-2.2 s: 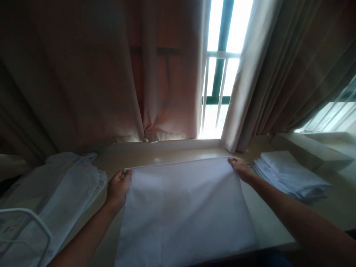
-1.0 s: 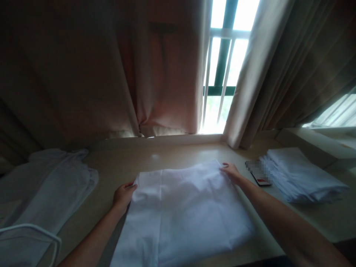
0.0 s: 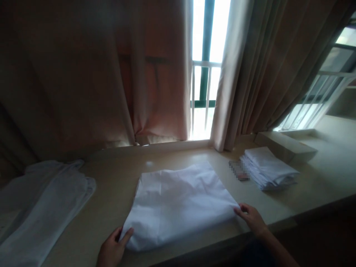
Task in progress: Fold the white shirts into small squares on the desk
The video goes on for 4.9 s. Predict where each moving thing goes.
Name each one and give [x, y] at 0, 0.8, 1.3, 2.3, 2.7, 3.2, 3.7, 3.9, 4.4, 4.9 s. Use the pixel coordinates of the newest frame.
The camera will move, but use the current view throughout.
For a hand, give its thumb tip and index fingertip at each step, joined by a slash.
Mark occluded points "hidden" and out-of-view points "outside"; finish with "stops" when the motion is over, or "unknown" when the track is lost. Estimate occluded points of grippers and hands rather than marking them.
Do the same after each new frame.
right hand: [236, 209]/[237, 214] [238, 211]/[244, 223] [234, 210]/[241, 220] [193, 212]/[192, 200] [182, 225]/[184, 206] [206, 214]/[209, 199] [216, 208]/[222, 195] stops

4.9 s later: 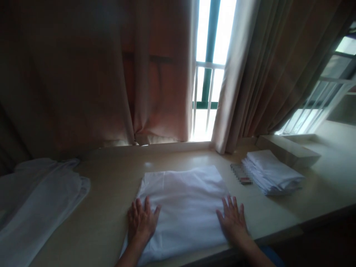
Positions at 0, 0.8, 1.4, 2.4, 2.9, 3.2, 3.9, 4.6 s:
left hand: [158, 207]/[147, 198] [158, 208]/[146, 198] [158, 208]/[146, 199] [153, 198]/[143, 197] [147, 187]/[142, 191] [142, 187]/[138, 187] [185, 184]/[181, 177] [161, 183]/[150, 178]
right hand: [218, 211]/[222, 198] [213, 187]/[219, 179] [213, 188]/[219, 180] [213, 187]/[219, 179] [213, 186]/[219, 179] [209, 186]/[214, 176] [185, 183]/[186, 175] [206, 175]/[211, 169]

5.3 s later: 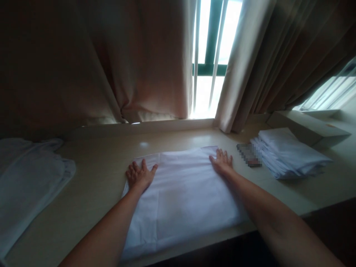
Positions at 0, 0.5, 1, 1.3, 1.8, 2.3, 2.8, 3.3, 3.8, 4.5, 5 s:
left hand: [156, 166]/[143, 160] [177, 163]/[176, 155] [151, 163]/[142, 156] [151, 163]/[140, 157] [170, 192]/[171, 177] [142, 217]/[136, 199] [142, 217]/[135, 199] [141, 217]/[134, 200] [141, 216]/[135, 200] [143, 203]/[134, 191] [145, 190]/[137, 178]
right hand: [211, 156]/[218, 150] [181, 160]/[182, 152] [207, 154]/[211, 147] [209, 154]/[215, 147] [177, 182]/[178, 169] [213, 203]/[214, 186] [225, 197]/[232, 183] [225, 198]/[232, 183] [224, 197]/[232, 183] [222, 191]/[230, 178] [219, 177]/[225, 165]

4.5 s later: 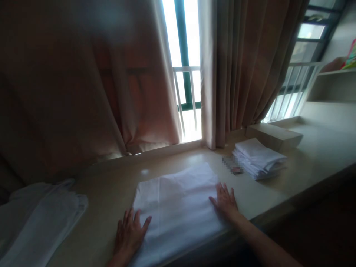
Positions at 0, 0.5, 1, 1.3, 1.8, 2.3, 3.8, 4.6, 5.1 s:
left hand: [148, 219]/[140, 210] [149, 208]/[142, 200] [149, 209]/[142, 200] [150, 209]/[143, 201] [169, 219]/[171, 205] [163, 230]/[157, 216] [176, 201]/[175, 191] [171, 189]/[169, 181] [147, 208]/[144, 196]
right hand: [210, 197]/[216, 185] [208, 186]/[213, 176] unknown

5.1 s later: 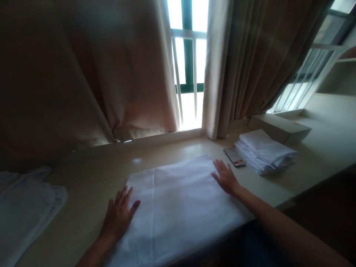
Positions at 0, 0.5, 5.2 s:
white shirt: [175, 208] [175, 208] [157, 243]
left hand: [138, 206]/[133, 191] outside/[139, 245] outside
right hand: [212, 176]/[213, 164] [224, 217]/[221, 198] [283, 200]/[268, 202]

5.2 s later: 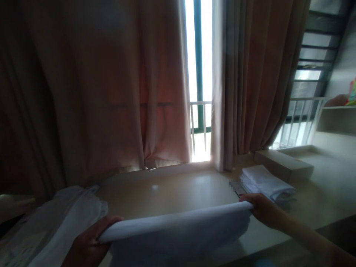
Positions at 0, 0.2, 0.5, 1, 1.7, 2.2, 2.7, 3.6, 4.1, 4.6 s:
white shirt: [179, 236] [181, 232] [183, 218] [185, 221] [185, 221] [185, 221] [185, 221] [185, 225] stops
right hand: [253, 211]/[245, 213] [251, 200]/[245, 203] [227, 185]/[226, 186] [214, 185]/[215, 186] [221, 222]/[222, 211] [221, 219]/[222, 209] [223, 217]/[225, 207] [228, 216]/[227, 210] [229, 216]/[227, 209] [216, 220]/[218, 209]

